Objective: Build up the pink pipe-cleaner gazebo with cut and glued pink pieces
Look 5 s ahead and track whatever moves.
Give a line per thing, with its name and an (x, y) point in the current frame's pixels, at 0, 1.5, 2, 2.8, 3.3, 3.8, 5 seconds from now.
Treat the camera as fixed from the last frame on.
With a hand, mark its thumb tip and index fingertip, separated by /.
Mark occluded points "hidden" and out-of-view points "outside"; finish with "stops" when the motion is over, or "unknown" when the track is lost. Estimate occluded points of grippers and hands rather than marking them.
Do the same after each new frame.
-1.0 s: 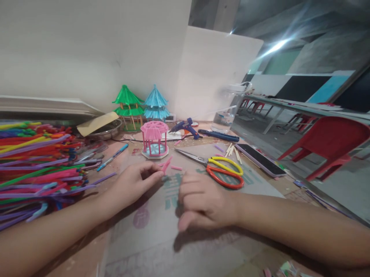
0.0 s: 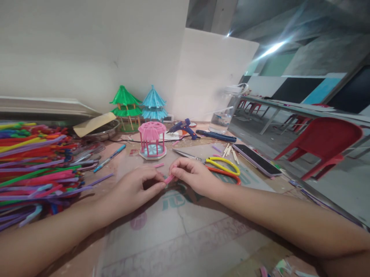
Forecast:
left hand: (166, 184)/(165, 190) (167, 183)/(166, 194) (169, 185)/(168, 193) (169, 186)/(163, 198) (170, 193)/(165, 203) (169, 189)/(166, 199) (167, 186)/(162, 197)
right hand: (167, 171)/(171, 175) (166, 175)/(167, 180) (165, 177)/(165, 180) (166, 175)/(167, 176) (162, 183)/(166, 185) (164, 181)/(162, 183) (164, 175)/(164, 177)

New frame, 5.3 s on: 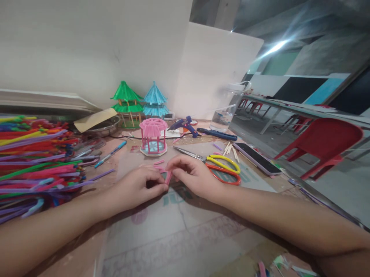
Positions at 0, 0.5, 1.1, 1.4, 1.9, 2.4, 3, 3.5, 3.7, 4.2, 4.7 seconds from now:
short pink pipe-cleaner pieces: (168, 177) (166, 173) (167, 170) (169, 172) (167, 180) (167, 178) (164, 171) (164, 171) (164, 170) (164, 171) (164, 174)
left hand: (169, 185)/(161, 195) (169, 184)/(166, 192) (169, 181)/(168, 189) (168, 181)/(164, 191) (168, 183)/(160, 193) (169, 183)/(162, 193) (166, 174)/(162, 179) (163, 171)/(159, 178) (162, 171)/(160, 177) (164, 172)/(162, 176) (164, 174)/(160, 183)
right hand: (170, 169)/(166, 169) (162, 178)/(169, 181) (164, 172)/(169, 177) (170, 167)/(161, 156) (173, 178)/(169, 179) (172, 174)/(168, 177) (172, 171)/(167, 172) (173, 174)/(160, 171) (173, 173)/(160, 170) (172, 174)/(162, 175) (167, 179)/(161, 172)

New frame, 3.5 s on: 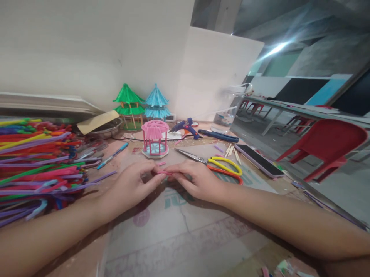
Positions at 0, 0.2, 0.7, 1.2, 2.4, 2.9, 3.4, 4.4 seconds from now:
left hand: (165, 173)/(161, 180) (164, 173)/(162, 179) (166, 174)/(164, 178) (166, 176)/(162, 185) (166, 175)/(167, 180) (168, 177)/(169, 180) (166, 176)/(171, 177) (168, 177)/(169, 185)
right hand: (175, 176)/(162, 173) (175, 175)/(162, 172) (174, 176)/(164, 177) (169, 181)/(163, 174) (171, 181)/(166, 173) (171, 174)/(170, 176) stops

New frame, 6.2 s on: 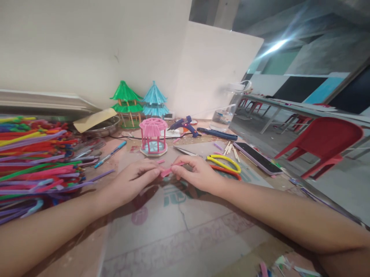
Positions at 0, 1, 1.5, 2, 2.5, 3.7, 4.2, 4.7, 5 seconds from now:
scissors with yellow and orange handles: (208, 161) (208, 161) (208, 161) (205, 161) (204, 162) (180, 156) (180, 159) stops
short pink pipe-cleaner pieces: (166, 173) (167, 175) (169, 172) (159, 161) (159, 160) (136, 136) (146, 145) stops
left hand: (162, 171)/(165, 181) (167, 181)/(170, 179) (166, 176)/(168, 182) (161, 166)/(161, 174) (163, 165)/(161, 176) (138, 145)/(137, 159) (144, 154)/(142, 169) stops
right hand: (171, 168)/(172, 174) (171, 172)/(170, 178) (168, 174)/(167, 176) (213, 159)/(203, 157) (216, 169)/(201, 158) (175, 175)/(173, 162) (172, 177)/(173, 167) (172, 176)/(172, 165) (170, 179)/(174, 168)

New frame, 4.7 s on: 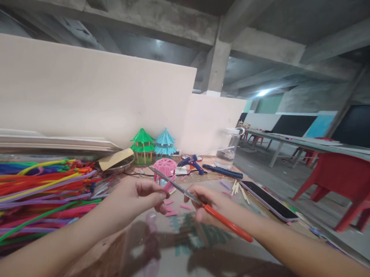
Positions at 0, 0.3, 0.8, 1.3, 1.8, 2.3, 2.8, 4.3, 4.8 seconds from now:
scissors with yellow and orange handles: (200, 203) (201, 205) (203, 193) (208, 219) stops
short pink pipe-cleaner pieces: (168, 188) (168, 188) (171, 202) (164, 194) (165, 194) (166, 193) (176, 214) (171, 202) (169, 198)
left hand: (167, 194)/(166, 207) (167, 195)/(165, 209) (170, 205)/(166, 217) (166, 197)/(162, 210) (167, 197)/(164, 209) (167, 198)/(164, 209) (182, 220)/(179, 229) (174, 206)/(174, 212) (173, 203)/(172, 213)
right hand: (191, 218)/(187, 206) (189, 221)/(189, 209) (191, 207)/(198, 198) (225, 226)/(207, 221) (181, 220)/(175, 213) outside (177, 219)/(172, 212) (211, 192)/(207, 194) (186, 178)/(185, 179)

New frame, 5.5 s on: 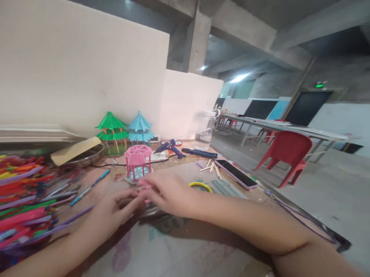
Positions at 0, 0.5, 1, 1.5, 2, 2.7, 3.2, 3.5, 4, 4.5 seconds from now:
long pink pipe cleaner: (146, 185) (184, 159) (201, 154) (192, 152) (146, 204) (160, 186) (156, 173) (156, 171) (155, 171) (157, 172)
left hand: (146, 199)/(149, 204) (148, 198)/(150, 197) (147, 199)/(149, 198) (147, 198)/(150, 197) (147, 204)/(152, 208) (152, 209)/(152, 218) (146, 197)/(149, 201) (143, 194)/(146, 199) (143, 197)/(147, 201) (143, 190)/(144, 205)
right hand: (144, 190)/(141, 188) (185, 166)/(185, 173) (203, 156)/(201, 161) (191, 157)/(191, 163) (147, 200)/(144, 200) (163, 162)/(147, 181) (172, 151)/(165, 151) (171, 220)/(153, 219) (146, 185)/(144, 190) (144, 187)/(147, 188)

